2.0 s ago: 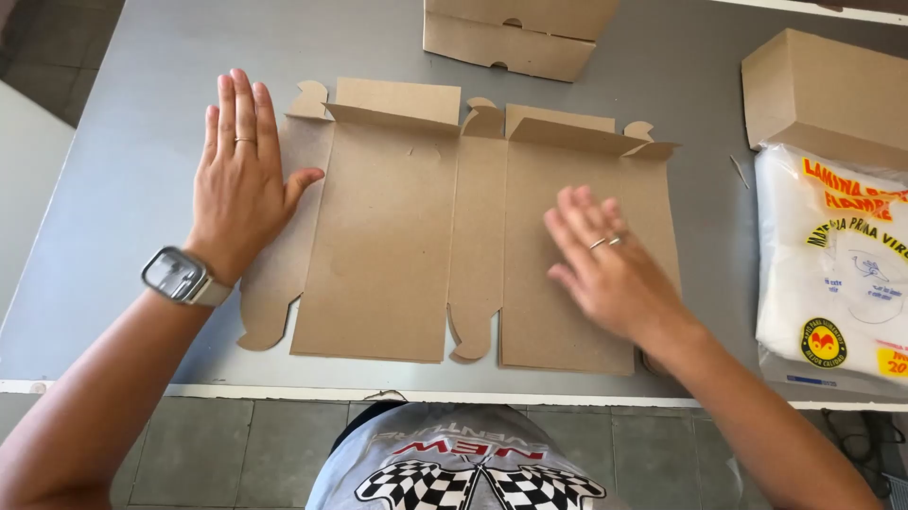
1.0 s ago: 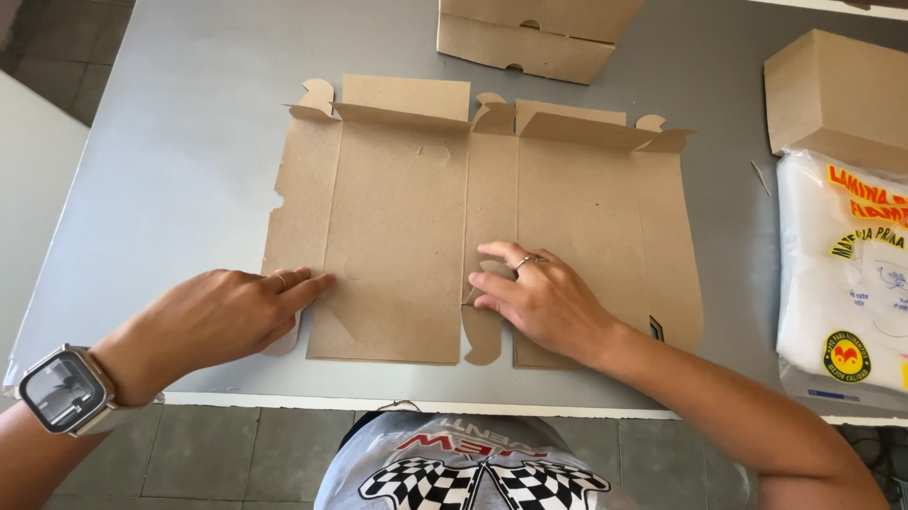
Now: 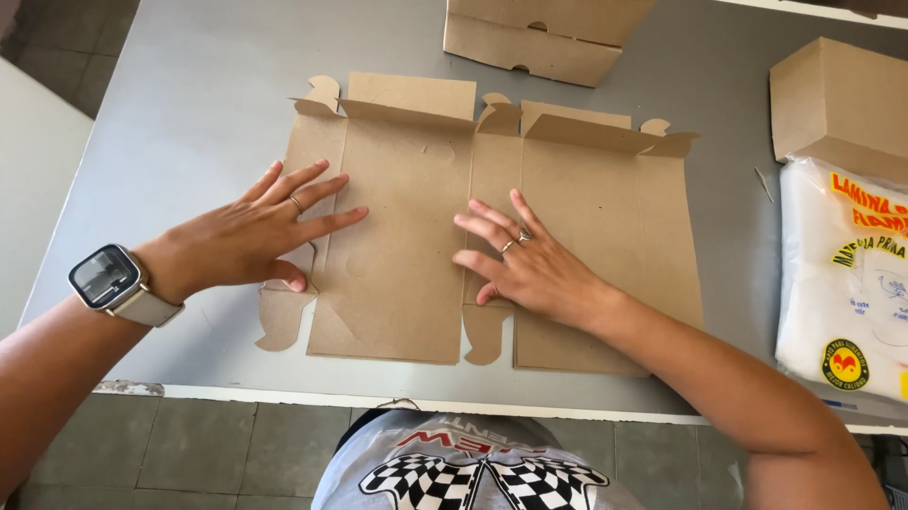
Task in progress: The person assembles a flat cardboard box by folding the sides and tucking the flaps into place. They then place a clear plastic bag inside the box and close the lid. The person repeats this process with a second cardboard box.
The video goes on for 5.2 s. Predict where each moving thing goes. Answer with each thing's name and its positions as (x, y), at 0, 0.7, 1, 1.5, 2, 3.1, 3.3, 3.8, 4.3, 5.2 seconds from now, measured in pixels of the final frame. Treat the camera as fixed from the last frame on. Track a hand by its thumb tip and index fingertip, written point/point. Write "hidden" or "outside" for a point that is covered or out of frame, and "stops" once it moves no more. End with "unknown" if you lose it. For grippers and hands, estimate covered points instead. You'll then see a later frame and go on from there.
left hand: (301, 288)/(363, 211) (393, 372)/(402, 290) (392, 329)/(407, 288) (392, 273)/(428, 249) (397, 276)/(423, 245) (531, 366)/(540, 308) (523, 361)/(532, 302) (552, 368)/(540, 305) (542, 348)/(509, 304) (538, 353)/(512, 317)
right hand: (472, 288)/(461, 257) (439, 357)/(430, 308) (454, 311)/(418, 294) (440, 286)/(409, 285) (454, 280)/(406, 290) (574, 356)/(567, 294) (567, 372)/(569, 294) (581, 358)/(573, 297) (569, 364)/(573, 296) (567, 347)/(569, 295)

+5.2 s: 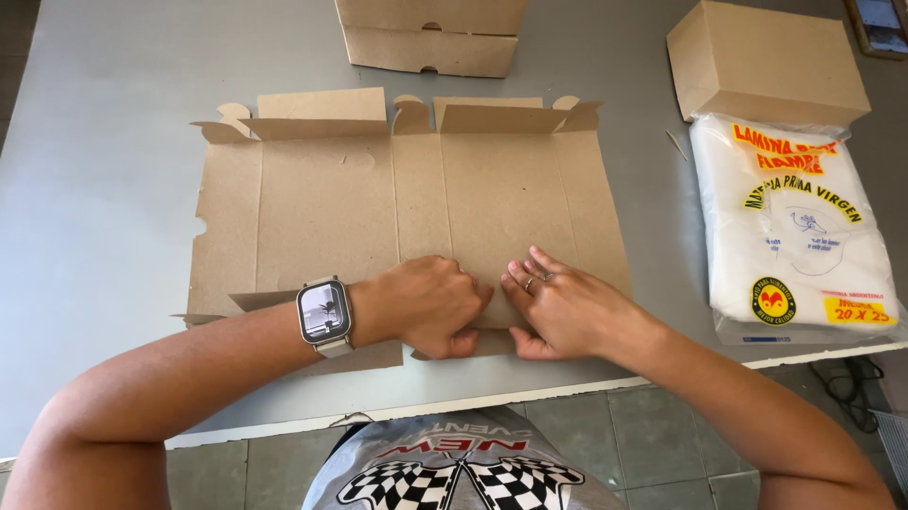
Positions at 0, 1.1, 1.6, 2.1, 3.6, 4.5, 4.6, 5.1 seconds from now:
left hand: (477, 344)/(451, 314) (490, 273)/(502, 224) (491, 274)/(522, 248) stops
right hand: (510, 334)/(507, 282) (475, 279)/(456, 214) (577, 296)/(570, 236) (597, 303)/(582, 264) (618, 351)/(586, 248) (638, 299)/(613, 298) (619, 306)/(593, 292) (610, 323)/(586, 306)

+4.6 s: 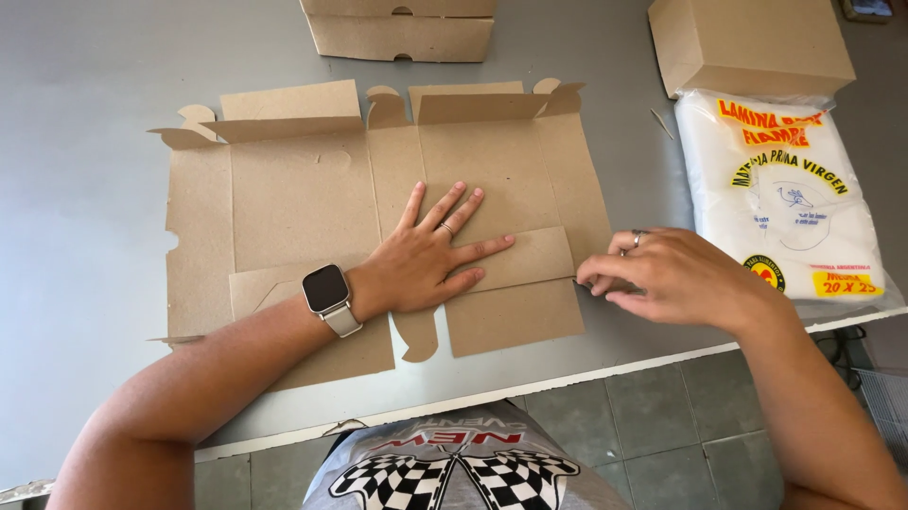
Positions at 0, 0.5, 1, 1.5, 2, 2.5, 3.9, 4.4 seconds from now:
brown cardboard folding box: (400, 211) (400, 212) (397, 212) (399, 211) (397, 211) (396, 211) (373, 203) (381, 203)
left hand: (484, 273)/(513, 239) (484, 273)/(514, 239) (484, 274)/(514, 240) (484, 274)/(514, 240) (480, 275)/(511, 243) (490, 294)/(511, 244) (498, 236)/(481, 262) (504, 262)/(506, 272)
right hand: (611, 296)/(584, 283) (603, 313)/(578, 296) (609, 326)/(592, 302) (600, 295)/(611, 302) (578, 330)/(593, 299) (586, 257)/(559, 229) (565, 253)/(579, 251) (575, 243)/(588, 242)

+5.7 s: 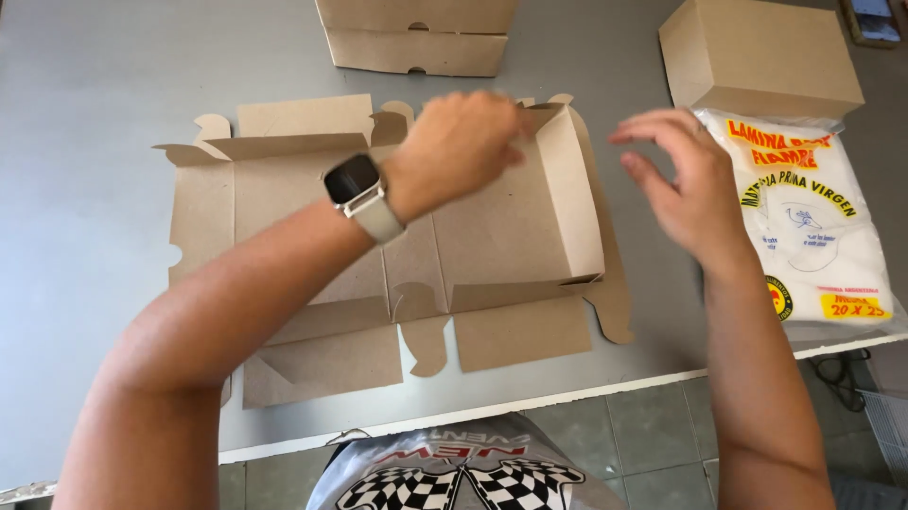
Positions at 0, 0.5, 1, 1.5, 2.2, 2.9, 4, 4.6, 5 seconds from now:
brown cardboard folding box: (411, 227) (410, 219) (407, 222) (409, 225) (409, 223) (414, 229) (425, 210) stops
left hand: (522, 155)/(523, 139) (480, 110)/(491, 115) (485, 123)/(498, 118) (378, 209)/(401, 177) (215, 342)/(195, 348) (249, 318)/(245, 321) (229, 130)/(247, 137) (266, 124)/(273, 142) (219, 150)/(206, 108)
right hand: (624, 150)/(617, 139) (568, 100)/(554, 104) (557, 114)/(547, 129) (565, 88)/(548, 75) (328, 320)/(315, 316) (331, 325)/(327, 314) (337, 127)/(348, 142) (342, 129)/(349, 137) (285, 175)/(257, 176)

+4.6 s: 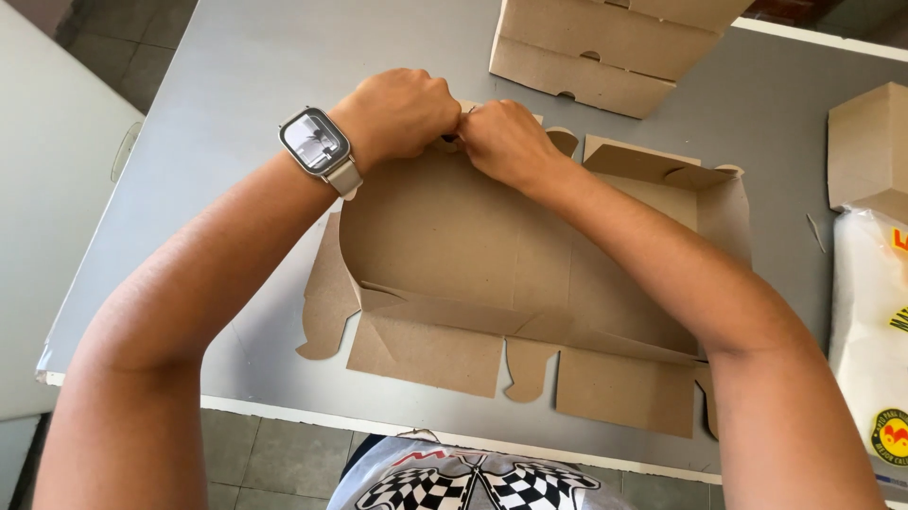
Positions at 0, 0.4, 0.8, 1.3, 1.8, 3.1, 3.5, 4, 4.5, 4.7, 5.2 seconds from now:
brown cardboard folding box: (539, 241) (544, 242) (544, 245) (548, 249) (539, 232) (522, 223) (504, 218) (506, 213) (520, 225) (522, 223) (506, 225)
left hand: (416, 113)/(416, 131) (380, 130)/(377, 88) (407, 125)/(390, 98) (375, 183)/(380, 97) (529, 360)/(538, 312) (476, 305)/(454, 323) (466, 293)/(437, 310) (457, 334)/(478, 345) (410, 316)/(374, 283) (544, 452)/(529, 381) (403, 331)/(451, 298)
right hand: (482, 134)/(488, 145) (438, 170)/(413, 165) (411, 256)/(400, 178) (453, 235)/(441, 178) (648, 399)/(627, 330) (570, 351)/(575, 354) (584, 358)/(592, 360) (580, 323)/(577, 344) (645, 321)/(616, 311) (534, 399)/(536, 386) (626, 315)/(612, 291)

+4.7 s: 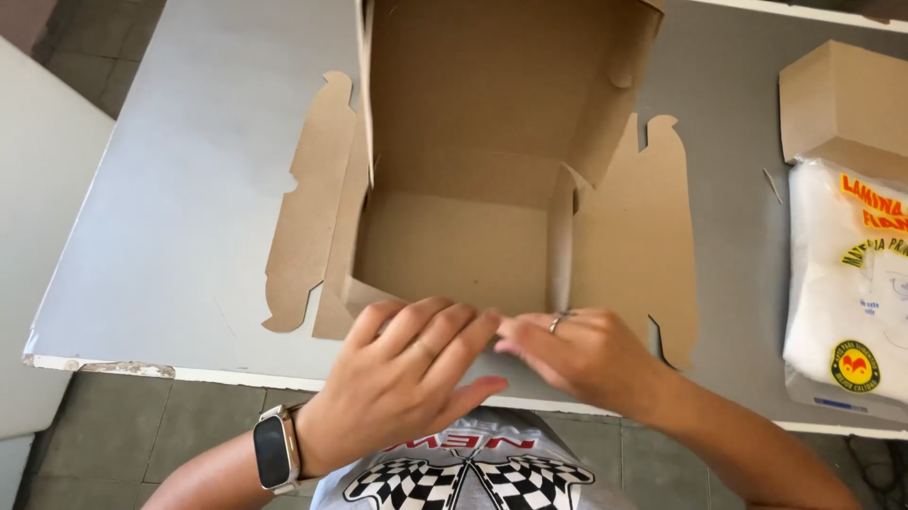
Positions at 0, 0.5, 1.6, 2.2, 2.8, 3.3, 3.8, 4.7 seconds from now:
brown cardboard folding box: (480, 177) (463, 178) (447, 173) (415, 179) (435, 170) (459, 163) (455, 186) (430, 193)
left hand: (507, 380)/(490, 316) (369, 279)/(415, 248) (479, 278)/(474, 292) (462, 316)/(448, 298) (213, 82)/(194, 15) (310, 102)/(377, 73) (346, 86)/(363, 100) (452, 201)/(499, 109)
right hand: (503, 344)/(503, 330) (590, 265)/(575, 242) (519, 247)/(523, 245) (492, 259)/(495, 263) (504, 251)/(593, 147) (566, 158)/(593, 142) (583, 167)/(584, 155) (568, 210)/(513, 156)

